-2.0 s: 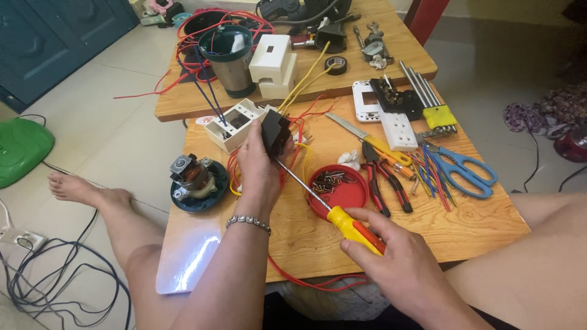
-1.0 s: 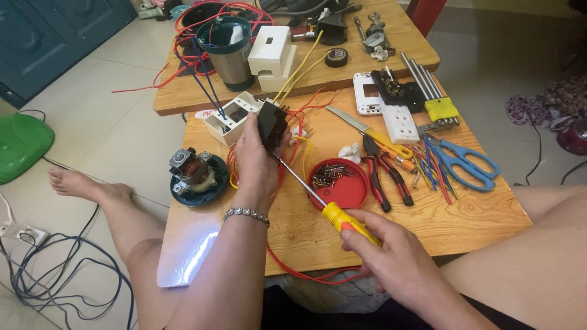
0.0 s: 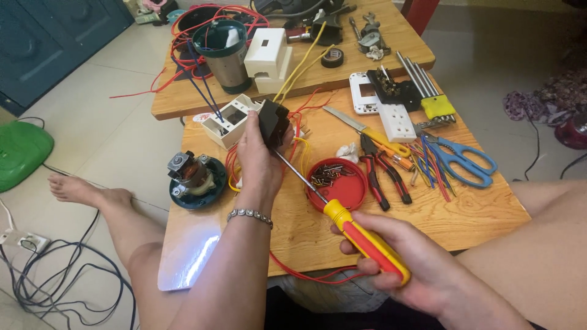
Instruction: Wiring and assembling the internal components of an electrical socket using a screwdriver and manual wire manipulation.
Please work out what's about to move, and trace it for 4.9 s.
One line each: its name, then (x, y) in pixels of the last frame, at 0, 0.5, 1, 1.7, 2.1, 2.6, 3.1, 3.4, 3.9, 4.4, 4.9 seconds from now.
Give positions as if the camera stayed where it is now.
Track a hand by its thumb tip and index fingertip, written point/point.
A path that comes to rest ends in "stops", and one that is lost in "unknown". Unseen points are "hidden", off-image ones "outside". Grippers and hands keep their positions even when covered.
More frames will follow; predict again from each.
yellow and red screwdriver: (336, 211) (336, 211) (336, 212) (337, 212) (334, 212) (335, 211) (334, 211) (334, 212) (369, 204) (380, 186) (378, 192)
black switch block with yellow wires: (273, 123) (273, 123) (273, 124) (274, 123) (273, 123) (274, 124) (275, 124) (276, 126) (268, 124) (291, 143) (297, 159)
left hand: (249, 112)/(269, 116) (251, 114)/(269, 118) (250, 114)/(269, 118) (252, 114)/(269, 117) (249, 113)/(269, 117) (250, 114)/(270, 117) (252, 114)/(271, 116) (254, 116)/(273, 118) (258, 117)/(268, 114) (281, 132)/(289, 134) (283, 137)/(301, 146)
right hand: (362, 217)/(342, 228) (365, 217)/(341, 227) (362, 220)/(343, 223) (350, 232)/(344, 229) (347, 231)/(342, 223) (355, 219)/(345, 226) (353, 221)/(346, 227) (353, 220)/(337, 227) (389, 218)/(373, 215) (389, 205)/(378, 198) (387, 212)/(379, 200)

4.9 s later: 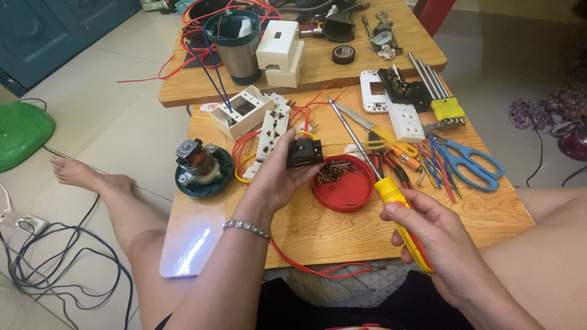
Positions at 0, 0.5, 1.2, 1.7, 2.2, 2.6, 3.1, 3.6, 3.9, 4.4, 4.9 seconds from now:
yellow and red screwdriver: (385, 188) (387, 185) (383, 196) (385, 202) (383, 203) (376, 220) stops
black switch block with yellow wires: (304, 152) (301, 158) (303, 153) (315, 141) (321, 145) stops
left hand: (292, 130)/(308, 140) (285, 121)/(309, 144) (308, 164)/(312, 157) (320, 155)/(307, 134) (310, 164)/(309, 135) (311, 165)/(313, 153) stops
right hand: (394, 208)/(386, 196) (399, 201)/(385, 198) (389, 214)/(380, 210) (391, 219)/(383, 215) (389, 224)/(384, 214) (384, 239)/(379, 234) (383, 236)/(377, 236) (401, 218)/(367, 224) (394, 224)/(363, 227) (394, 222)/(366, 227) (394, 217)/(368, 228)

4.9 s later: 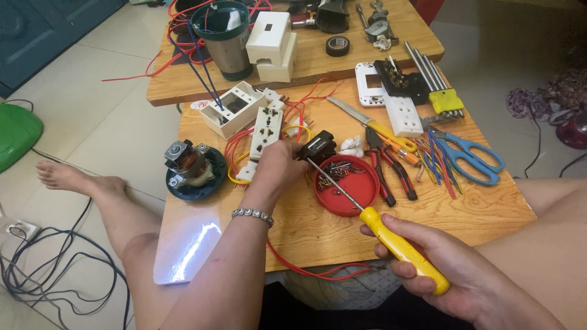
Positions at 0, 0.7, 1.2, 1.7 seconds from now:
right hand: (391, 218)/(365, 230) (369, 228)/(396, 219) (389, 234)/(383, 260) (384, 241)/(371, 248)

